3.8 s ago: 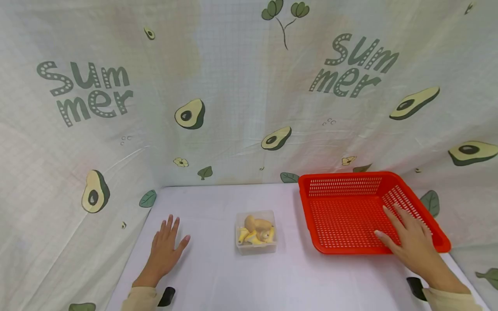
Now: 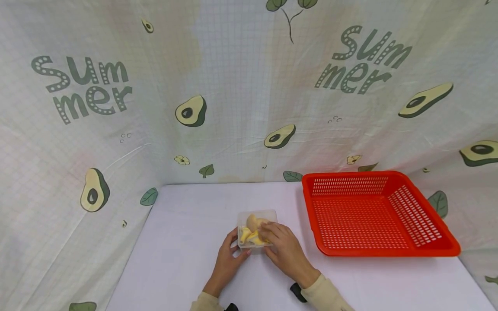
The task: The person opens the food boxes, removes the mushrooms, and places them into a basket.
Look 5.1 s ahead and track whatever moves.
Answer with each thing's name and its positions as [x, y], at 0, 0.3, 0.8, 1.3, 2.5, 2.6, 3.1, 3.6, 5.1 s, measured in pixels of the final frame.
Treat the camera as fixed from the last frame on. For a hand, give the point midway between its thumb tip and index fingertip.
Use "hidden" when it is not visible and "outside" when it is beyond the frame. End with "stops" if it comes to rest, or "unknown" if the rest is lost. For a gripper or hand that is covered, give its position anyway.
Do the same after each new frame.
right hand: [263, 245] [262, 245] [262, 246] [262, 245] [262, 245] [262, 245] [262, 245] [263, 243] [276, 205]

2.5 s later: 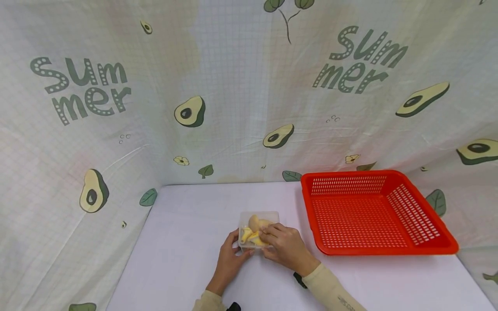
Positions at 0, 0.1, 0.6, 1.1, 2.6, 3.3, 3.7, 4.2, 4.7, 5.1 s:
right hand: [261, 244] [261, 244] [261, 245] [262, 243] [275, 205] [276, 203] [274, 203] [274, 208] [264, 225] [257, 242]

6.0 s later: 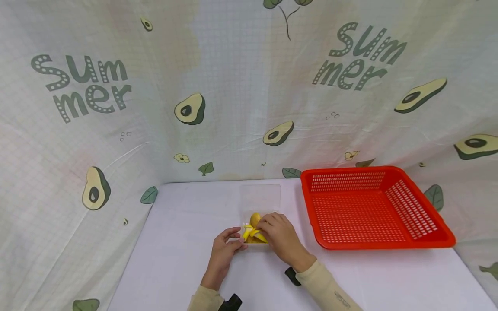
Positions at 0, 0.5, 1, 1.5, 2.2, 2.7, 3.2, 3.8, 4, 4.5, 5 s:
small yellow chanterelle mushroom: [259, 235] [281, 224] [329, 206] [330, 215] [331, 231] stops
right hand: [259, 235] [284, 225] [337, 203] [328, 204] [268, 231] [252, 232] [250, 232] [252, 231] stops

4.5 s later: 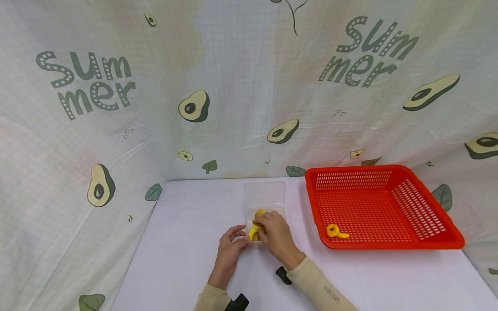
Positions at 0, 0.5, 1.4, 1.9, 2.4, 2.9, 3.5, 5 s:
small yellow chanterelle mushroom: [254, 231] [254, 229] [270, 223] [293, 218] [319, 208] [343, 201] [342, 219] [342, 219]
right hand: [256, 229] [258, 227] [276, 223] [299, 218] [327, 208] [352, 199] [345, 204] [269, 226]

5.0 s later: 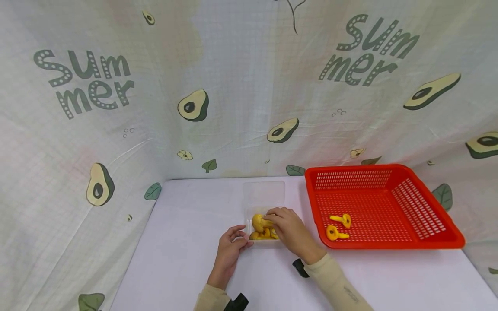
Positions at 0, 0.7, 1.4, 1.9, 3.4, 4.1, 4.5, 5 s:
large tan mushroom with thick stem: [263, 222] [261, 223] [261, 226] [262, 226] [278, 218] [312, 217] [331, 218] [353, 213]
right hand: [269, 226] [259, 227] [260, 224] [260, 226] [282, 208] [318, 207] [339, 206] [366, 203]

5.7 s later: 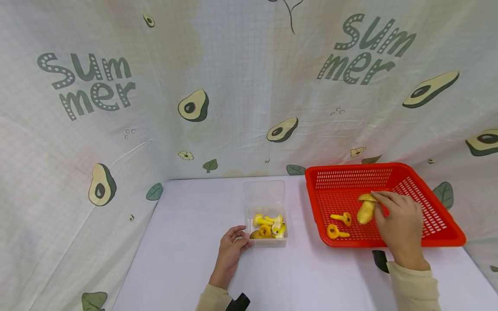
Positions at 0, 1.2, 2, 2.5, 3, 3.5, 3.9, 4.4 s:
large tan mushroom with thick stem: [366, 208] hidden [362, 231] stops
right hand: [381, 201] [346, 211] [278, 229] [268, 233] [266, 232] [264, 231] [262, 234] [269, 234]

